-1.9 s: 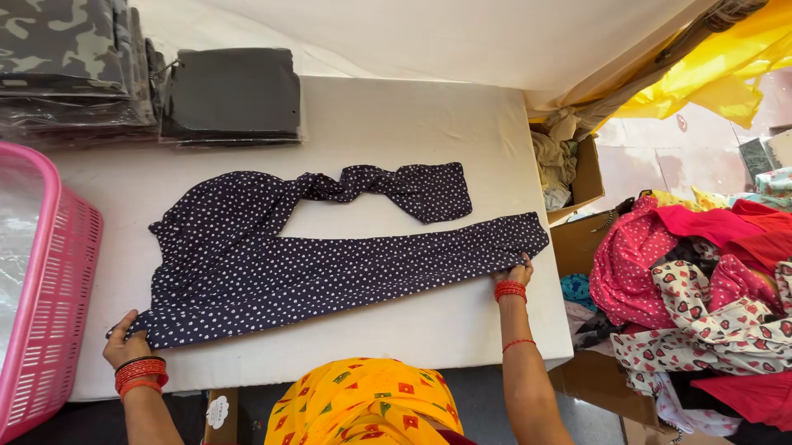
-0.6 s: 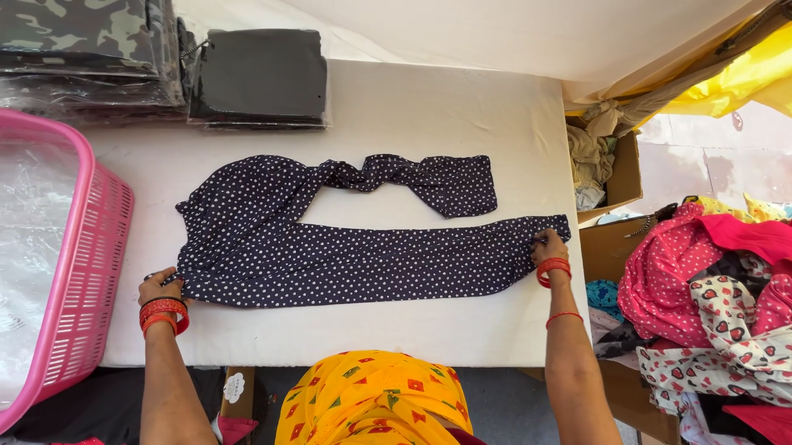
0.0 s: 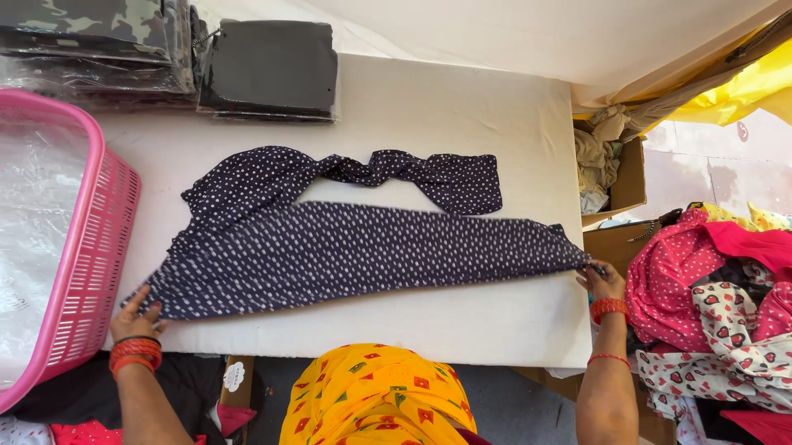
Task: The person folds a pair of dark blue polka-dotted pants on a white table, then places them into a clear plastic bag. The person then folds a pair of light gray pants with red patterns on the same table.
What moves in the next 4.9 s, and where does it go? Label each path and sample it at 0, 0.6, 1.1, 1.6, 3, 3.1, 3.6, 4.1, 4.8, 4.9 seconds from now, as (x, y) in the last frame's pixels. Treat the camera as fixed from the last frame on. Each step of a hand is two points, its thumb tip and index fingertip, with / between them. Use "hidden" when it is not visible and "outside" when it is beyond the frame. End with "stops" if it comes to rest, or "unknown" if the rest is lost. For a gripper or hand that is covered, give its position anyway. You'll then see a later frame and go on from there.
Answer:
dark blue polka-dotted pants: (349, 245) (352, 267) (350, 272) (350, 265) stops
left hand: (159, 309)/(147, 286) (193, 325)/(171, 293) (198, 341)/(166, 297) (355, 287)/(351, 260) (254, 240)/(238, 219) (234, 240)/(221, 218) (262, 235)/(238, 218) (253, 258)/(240, 235) (401, 260)/(402, 235) (365, 231)/(361, 209)
right hand: (589, 267)/(590, 260) (586, 294)/(585, 289) (580, 303)/(586, 295) (364, 305)/(368, 274) (450, 249)/(466, 223) (507, 243)/(534, 226) (439, 261)/(466, 243) (481, 261)/(501, 241) (441, 265)/(445, 240) (498, 243)/(510, 218)

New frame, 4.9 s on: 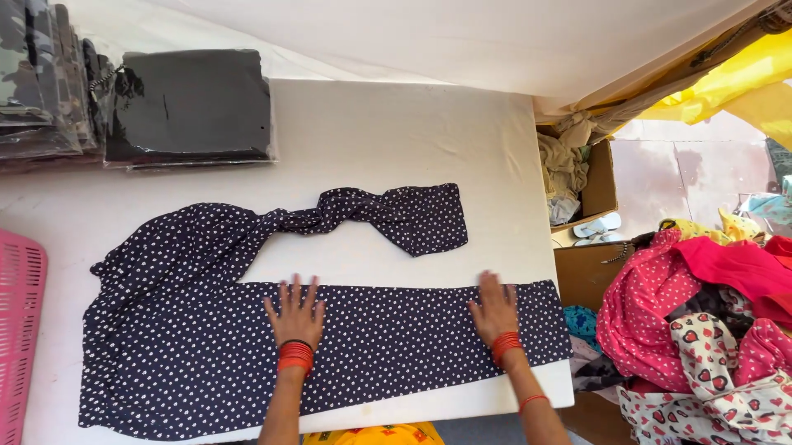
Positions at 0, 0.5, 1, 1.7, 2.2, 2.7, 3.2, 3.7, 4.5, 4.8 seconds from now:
dark blue polka-dotted pants: (314, 334) (314, 334) (314, 334) (319, 335) (306, 316) (308, 309) (314, 312) (303, 322) (324, 350) (330, 350)
left hand: (322, 302)/(316, 276) (265, 293)/(246, 272) (223, 396)/(198, 375) (154, 277)/(135, 245) (133, 247)/(128, 227) (116, 317)/(117, 301) (113, 319)/(118, 308) (65, 357)/(75, 352) (118, 419)/(99, 422) (127, 409)/(109, 420)
right hand: (471, 301)/(483, 272) (550, 294)/(575, 280) (491, 347)/(507, 323) (435, 217)/(431, 183) (458, 153)/(460, 143) (491, 224)/(490, 201) (460, 196)/(450, 183) (542, 238)/(535, 226) (563, 335)/(575, 328) (554, 331)/(568, 337)

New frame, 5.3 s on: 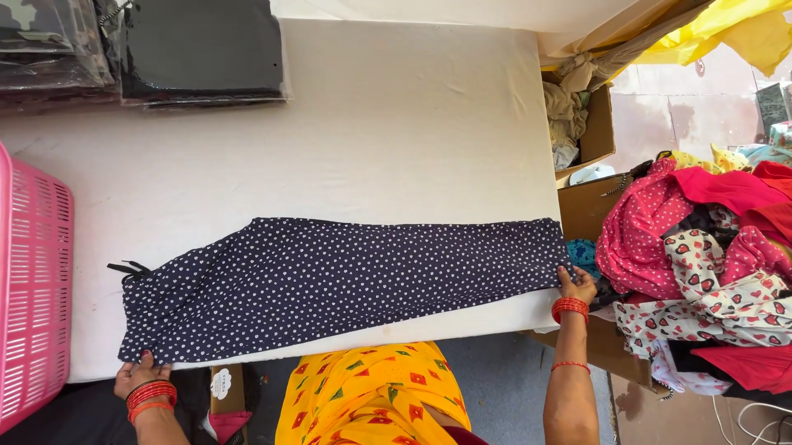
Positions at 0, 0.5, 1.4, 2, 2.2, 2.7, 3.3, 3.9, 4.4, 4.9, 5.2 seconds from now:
left hand: (148, 351)/(130, 354) (141, 343)/(120, 347) (351, 262)/(353, 236) (297, 217)/(298, 209) (295, 214)/(296, 210) (292, 213)/(289, 212) (291, 205)/(290, 200) (257, 288)/(235, 270) (292, 335)/(279, 305) (281, 335)/(285, 327) (271, 334)/(280, 325)
right hand: (563, 267)/(575, 266) (558, 271)/(570, 268) (373, 286)/(376, 254) (504, 220)/(505, 209) (500, 220)/(500, 213) (499, 219)/(499, 215) (496, 210)/(500, 202) (559, 230)/(571, 232) (560, 226)/(570, 232) (481, 267)/(487, 255) (422, 309)/(428, 291)

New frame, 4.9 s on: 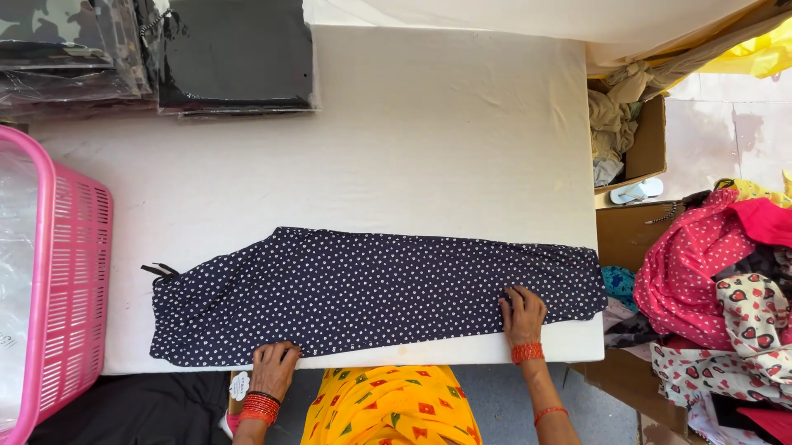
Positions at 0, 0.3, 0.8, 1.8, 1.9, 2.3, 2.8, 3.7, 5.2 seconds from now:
left hand: (294, 358)/(298, 350) (285, 356)/(293, 347) (284, 360)/(295, 348) (277, 362)/(290, 358) (279, 362)/(292, 352) (337, 310)/(331, 289) (299, 238)/(292, 216) (228, 284)/(204, 260) (314, 316)/(292, 287)
right hand: (501, 301)/(508, 290) (436, 342)/(443, 324) (497, 308)/(484, 290) (600, 315)/(593, 303) (597, 315)/(592, 301) (408, 318)/(419, 285) (550, 251)/(574, 229) (529, 283)/(562, 273) (469, 284)/(503, 269)

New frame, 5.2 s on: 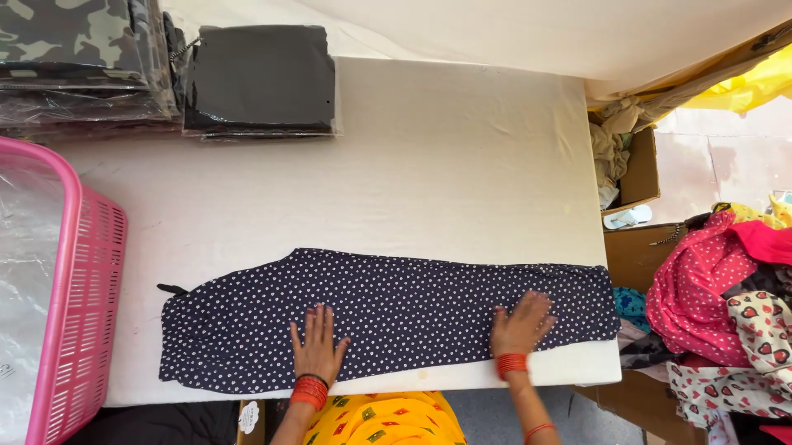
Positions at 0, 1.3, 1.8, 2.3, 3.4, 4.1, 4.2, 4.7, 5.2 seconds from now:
dark blue polka-dotted pants: (379, 316) (382, 303) (385, 311) (340, 317) (438, 323) (479, 313) (472, 311) (457, 308) (432, 299)
left hand: (347, 335)/(326, 305) (280, 314)/(269, 291) (372, 306)/(369, 287) (302, 292)/(309, 298) (676, 324)/(675, 305) (643, 323)/(654, 279) (619, 328)/(641, 291) (544, 321)/(542, 306) (405, 246)/(405, 232)
right hand: (501, 304)/(534, 290) (601, 303)/(627, 300) (601, 306)/(612, 310) (358, 393)/(351, 359) (469, 301)/(493, 275) (497, 316)/(511, 290) (499, 324)/(513, 297) (526, 362)/(516, 358) (469, 247)/(467, 230)

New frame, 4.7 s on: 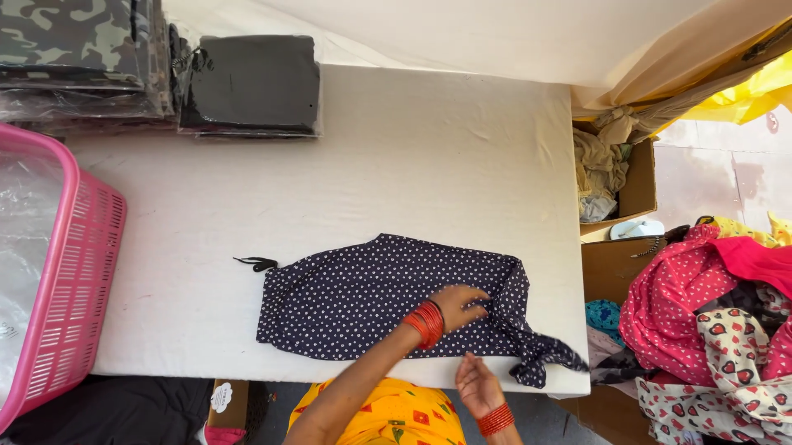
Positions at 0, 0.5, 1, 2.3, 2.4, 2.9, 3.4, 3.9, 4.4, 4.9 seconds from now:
dark blue polka-dotted pants: (402, 298) (384, 290) (382, 295) (382, 297) (382, 297) (389, 299) (374, 301) stops
left hand: (486, 313)/(487, 299) (365, 239)/(365, 225) (362, 241)/(371, 236) (340, 260)/(324, 231) (358, 269)/(346, 244) (433, 324)/(441, 330) (385, 297)/(409, 306) (361, 297)/(350, 309) (342, 277)/(338, 272) (305, 287)/(297, 270)
right hand: (478, 357)/(468, 352) (421, 240)/(420, 223) (416, 246)/(414, 239) (433, 282)/(452, 252) (494, 295)/(531, 279) (532, 357)/(556, 359) (456, 323)/(457, 321) (422, 331)/(424, 318) (458, 308)/(473, 282) (452, 309)/(461, 283)

